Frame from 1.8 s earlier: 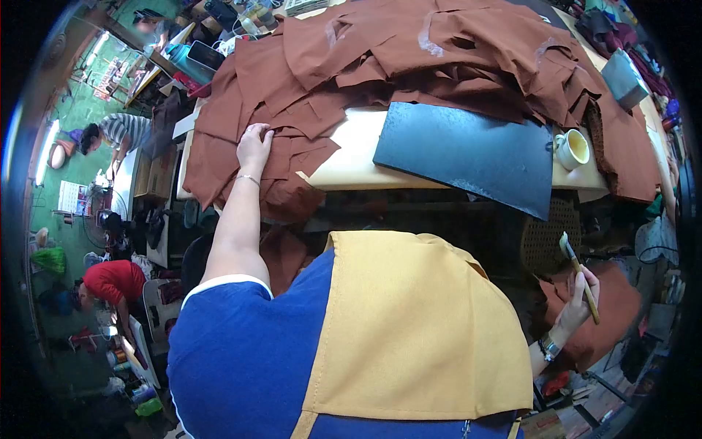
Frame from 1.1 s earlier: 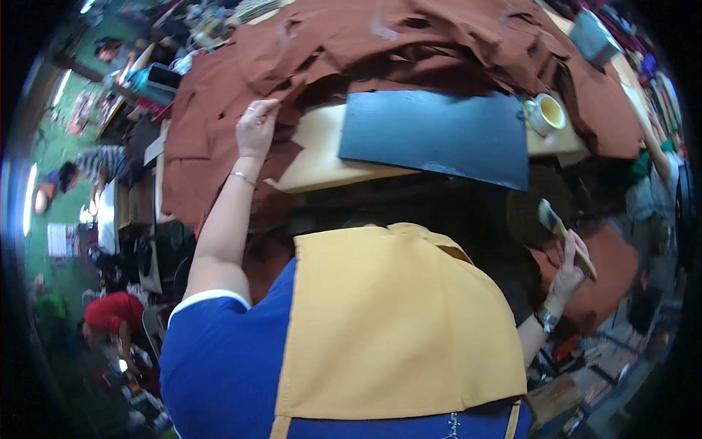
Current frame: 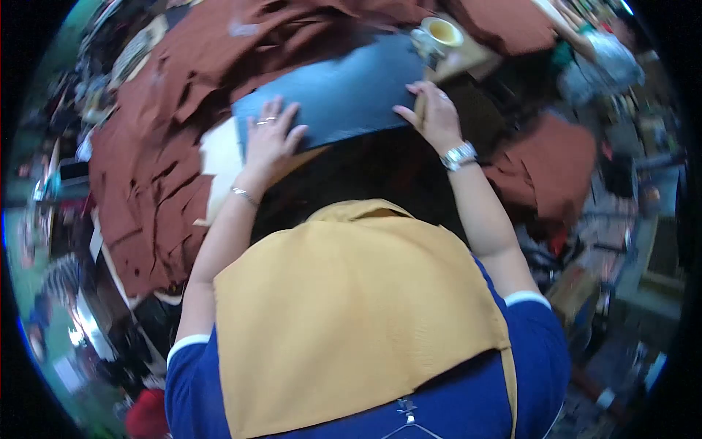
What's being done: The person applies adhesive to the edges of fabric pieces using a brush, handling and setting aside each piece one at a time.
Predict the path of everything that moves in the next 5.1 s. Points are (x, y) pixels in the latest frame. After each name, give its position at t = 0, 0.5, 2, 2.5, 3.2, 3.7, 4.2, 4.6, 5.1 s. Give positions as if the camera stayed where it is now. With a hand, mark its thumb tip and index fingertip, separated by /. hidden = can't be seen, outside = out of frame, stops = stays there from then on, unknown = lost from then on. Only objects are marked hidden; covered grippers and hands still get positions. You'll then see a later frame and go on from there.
wooden-handled glue brush: (423, 88) (490, 120) (521, 121) (393, 108) (416, 99) (372, 112) (527, 116) (497, 94) (513, 73)
large rust-brown fabric piece: hidden (158, 218) (312, 71) (286, 119) (297, 118) (311, 120) (332, 151) (282, 125) (320, 98)
left hand: (304, 128)/(294, 105) (150, 189)/(129, 191) (156, 116)/(173, 89) (232, 144)/(200, 130) (249, 123)/(224, 115) (281, 178)/(269, 167) (181, 206)/(180, 197) (60, 139)/(46, 150) (330, 120)/(314, 84)
right hand: (399, 109)/(415, 90) (469, 123)/(477, 117) (488, 113)/(513, 113) (368, 130)/(385, 109) (376, 119)/(400, 104) (359, 140)/(367, 124) (476, 130)/(513, 124) (445, 104)/(486, 102) (514, 62)/(505, 58)

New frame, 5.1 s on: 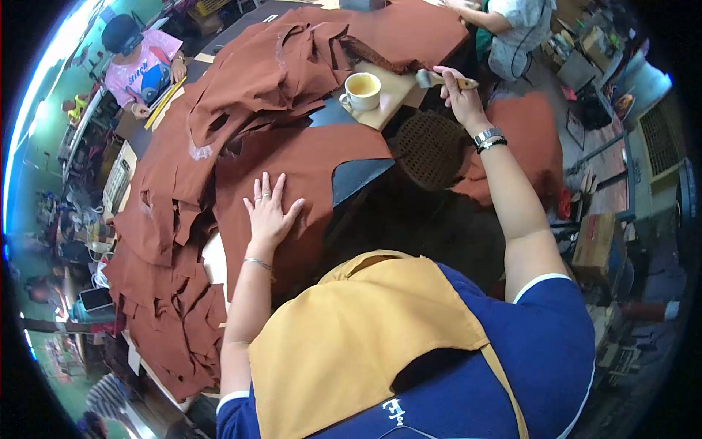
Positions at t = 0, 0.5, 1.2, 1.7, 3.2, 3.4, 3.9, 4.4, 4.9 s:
wooden-handled glue brush: (444, 81) (376, 73) (411, 104) (403, 168) (396, 162) (399, 157) (394, 170) (403, 169) (400, 178)
large rust-brown fabric piece: (287, 187) (292, 188) (299, 187) (314, 181) (316, 174) (317, 172) (322, 173) (326, 174) (304, 181)
left hand: (303, 203)/(278, 175) (301, 218)/(275, 186) (309, 204)/(289, 169) (328, 197)/(309, 161) (332, 194)/(313, 157) (335, 192)/(318, 154) unknown
right hand: (439, 71)/(432, 70) (365, 78)/(376, 75) (426, 101)/(414, 96) (395, 171)/(396, 163) (402, 163)/(402, 158) (397, 159)/(398, 154) (394, 174)/(393, 169) (399, 174)/(400, 169) (405, 178)/(405, 173)

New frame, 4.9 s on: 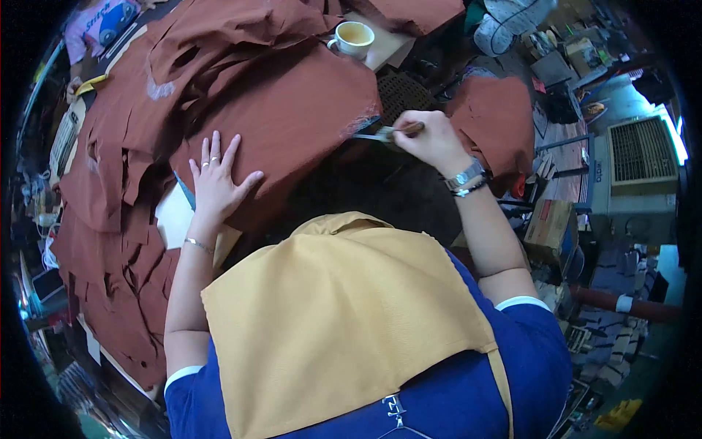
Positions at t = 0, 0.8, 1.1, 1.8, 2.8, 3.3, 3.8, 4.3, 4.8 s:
wooden-handled glue brush: (393, 133) (385, 142) (358, 151) (320, 168) (297, 177) (428, 135) (491, 145) (496, 153) (470, 135)
large rust-brown fabric piece: (280, 126) (287, 123) (290, 121) (298, 116) (305, 114) (287, 108) (286, 100) outside (201, 48)
right hand: (398, 134)/(398, 128) (378, 144)/(375, 136) (358, 155)/(355, 146) (321, 174)/(319, 166) (298, 185)/(286, 179) (422, 135)/(420, 131) (495, 148)/(492, 140) (499, 154)/(495, 146) (472, 136)/(467, 129)

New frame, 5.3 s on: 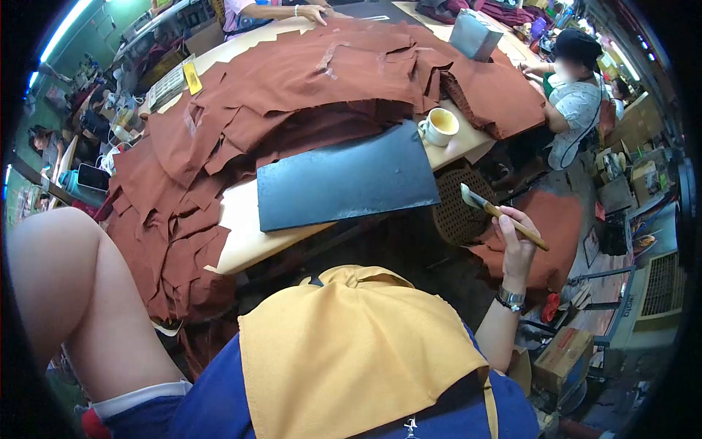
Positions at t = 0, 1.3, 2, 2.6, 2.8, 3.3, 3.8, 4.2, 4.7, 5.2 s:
wooden-handled glue brush: (502, 216) (467, 198) (445, 181) (480, 189) (419, 174) (456, 176) (490, 178) (499, 196) (509, 198) (455, 191)
large rust-brown fabric piece: hidden (70, 192) (166, 243) (243, 158) (267, 175) (313, 173) (341, 187) (352, 202) (361, 214) (380, 208)
left hand: (280, 237)/(336, 164) (73, 135)/(74, 50) (160, 247)/(150, 255) (290, 155)/(296, 148) (346, 170)/(354, 164) (295, 201)/(284, 174) (288, 208)/(290, 201) (319, 253)/(318, 205) (273, 208)/(277, 204) (383, 180)/(392, 177)
right hand: (504, 216)/(502, 207) (467, 201)/(463, 193) (447, 180)/(444, 175) (465, 186)/(467, 178) (391, 195)/(408, 178) (437, 181)/(447, 177) (474, 177)/(482, 177) (484, 195)/(493, 194) (493, 197)/(502, 196) (396, 237)/(441, 200)

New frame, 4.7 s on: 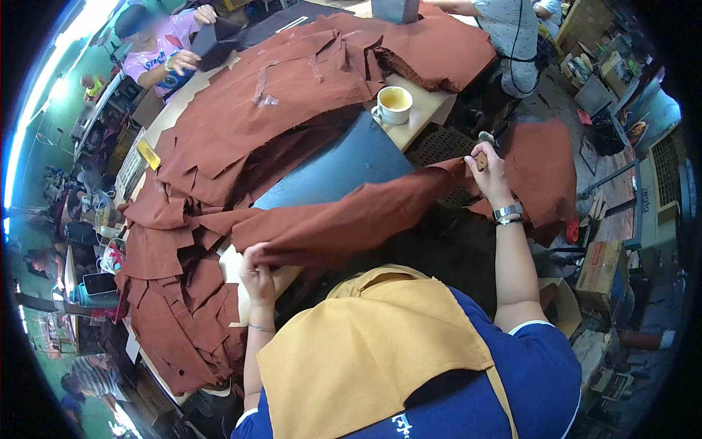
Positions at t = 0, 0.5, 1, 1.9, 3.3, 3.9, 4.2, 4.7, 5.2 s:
wooden-handled glue brush: (483, 151) (417, 179) (559, 148) (390, 155) (402, 92) (439, 122) (461, 157) (448, 166) (436, 175)
large rust-brown fabric piece: (346, 225) (355, 220) (421, 129) (323, 181) (334, 179) (341, 184) stops
left hand: (264, 252)/(266, 247) (346, 194)/(354, 188) (383, 82)/(399, 64) (326, 217)/(297, 195) (331, 224)/(309, 189) (330, 220)/(314, 180) unknown
right hand: (467, 156)/(475, 152) (377, 245)/(407, 194) (521, 152)/(545, 151) (381, 178)/(378, 156) (394, 96)/(404, 91) (429, 123)/(427, 120) (456, 158)/(456, 151) (441, 166)/(444, 161) (436, 179)/(437, 173)

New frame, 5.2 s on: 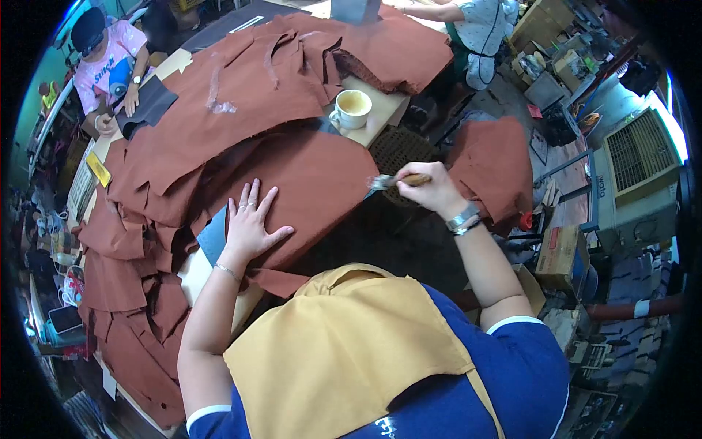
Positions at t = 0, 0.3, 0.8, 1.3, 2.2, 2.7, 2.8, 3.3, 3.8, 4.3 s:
wooden-handled glue brush: (400, 181) (395, 184) (394, 188) (391, 185) (388, 195) (386, 190) (385, 191) (393, 188) (376, 197) (375, 196)
large rust-brown fabric piece: (304, 189) (305, 184) (311, 178) (303, 187) (309, 188) (299, 192) (299, 193) (293, 192) (298, 189) (288, 198)
left hand: (291, 231)/(273, 188) (291, 219)/(279, 176) (296, 216)/(292, 187) (278, 247)/(256, 216) (276, 215)/(271, 184) (270, 240)/(247, 208) (270, 231)/(246, 194) (265, 240)/(257, 194) (247, 249)/(259, 247) (260, 252)/(255, 229)
right hand: (401, 185)/(401, 179) (395, 189)/(394, 183) (392, 196)/(392, 189) (391, 189)/(391, 184) (384, 200)/(385, 194) (383, 196)/(385, 190) (381, 195)/(383, 189) (391, 190)/(394, 184) (371, 201)/(373, 196) (369, 199)/(371, 193)

